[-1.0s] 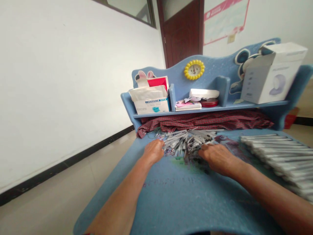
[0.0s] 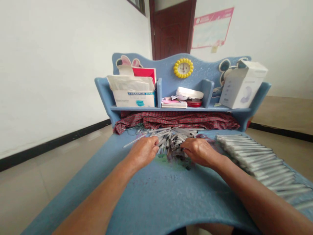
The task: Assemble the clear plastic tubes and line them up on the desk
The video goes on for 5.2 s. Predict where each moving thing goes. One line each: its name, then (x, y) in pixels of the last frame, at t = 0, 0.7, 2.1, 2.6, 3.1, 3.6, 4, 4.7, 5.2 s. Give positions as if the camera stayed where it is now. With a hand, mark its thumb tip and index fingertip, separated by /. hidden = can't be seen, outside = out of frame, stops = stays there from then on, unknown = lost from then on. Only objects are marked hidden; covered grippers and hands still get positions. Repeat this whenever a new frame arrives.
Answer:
clear plastic tube with gray grip: hidden hidden hidden (161, 145) (164, 135) (172, 125) (181, 97) (174, 109) hidden
thin dark pen refill: hidden hidden (176, 133) (168, 138) (171, 136) hidden hidden hidden hidden
left hand: (157, 149)/(157, 149) (155, 151)/(157, 151) (160, 149)/(161, 150) (164, 148)/(164, 149) (164, 142)/(163, 142) (175, 130)/(171, 129) (186, 98)/(183, 98) (169, 116)/(172, 118) (171, 133)/(173, 133)
right hand: (187, 148)/(187, 151) (173, 153)/(173, 155) (193, 124)/(195, 124) (174, 133)/(175, 131) (173, 134)/(175, 135) (181, 123)/(182, 125) (183, 124)/(182, 127) (183, 138)/(181, 140) (196, 150)/(192, 151)

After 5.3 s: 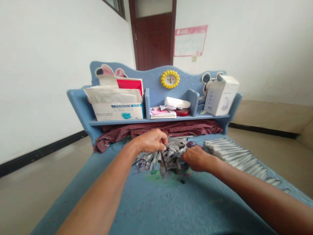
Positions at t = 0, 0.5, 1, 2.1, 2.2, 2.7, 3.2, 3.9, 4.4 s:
right hand: (190, 161)/(186, 162) (176, 132)/(176, 132) (172, 136)/(173, 136) (173, 143)/(173, 143) (172, 144)/(174, 146) (172, 140)/(176, 144) (173, 136)/(176, 142) (172, 133)/(177, 146) (170, 138)/(178, 147)

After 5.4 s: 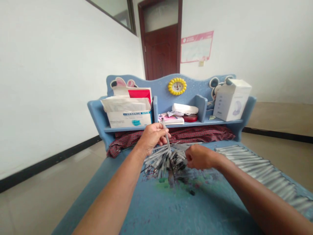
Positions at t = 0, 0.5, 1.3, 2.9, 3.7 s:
clear plastic tube with gray grip: (167, 137) (171, 137) (173, 142) (189, 140) (304, 213)
right hand: (191, 165)/(192, 167) (178, 159)/(181, 161) (174, 148)/(177, 153) (185, 139)/(180, 136) (306, 186)/(295, 187)

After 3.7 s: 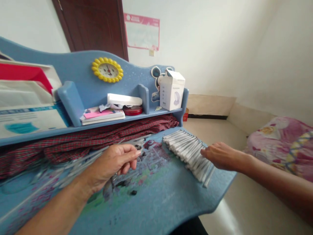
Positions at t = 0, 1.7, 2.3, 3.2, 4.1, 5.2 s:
clear plastic tube with gray grip: (209, 175) (214, 181) (223, 179) hidden hidden hidden
bunch of assembled plastic tubes: (188, 152) (188, 152) (188, 152) (190, 154) (182, 150) (180, 148)
left hand: (143, 152)/(137, 163) (149, 168)/(144, 175) (171, 188)/(169, 192) (236, 201)/(229, 200) (218, 185)/(217, 181) (210, 179)/(207, 180)
right hand: (211, 155)/(207, 157) (222, 173)/(213, 176) (205, 120)/(205, 123) (191, 145)/(187, 134) (180, 148)/(175, 139) (178, 146)/(175, 137)

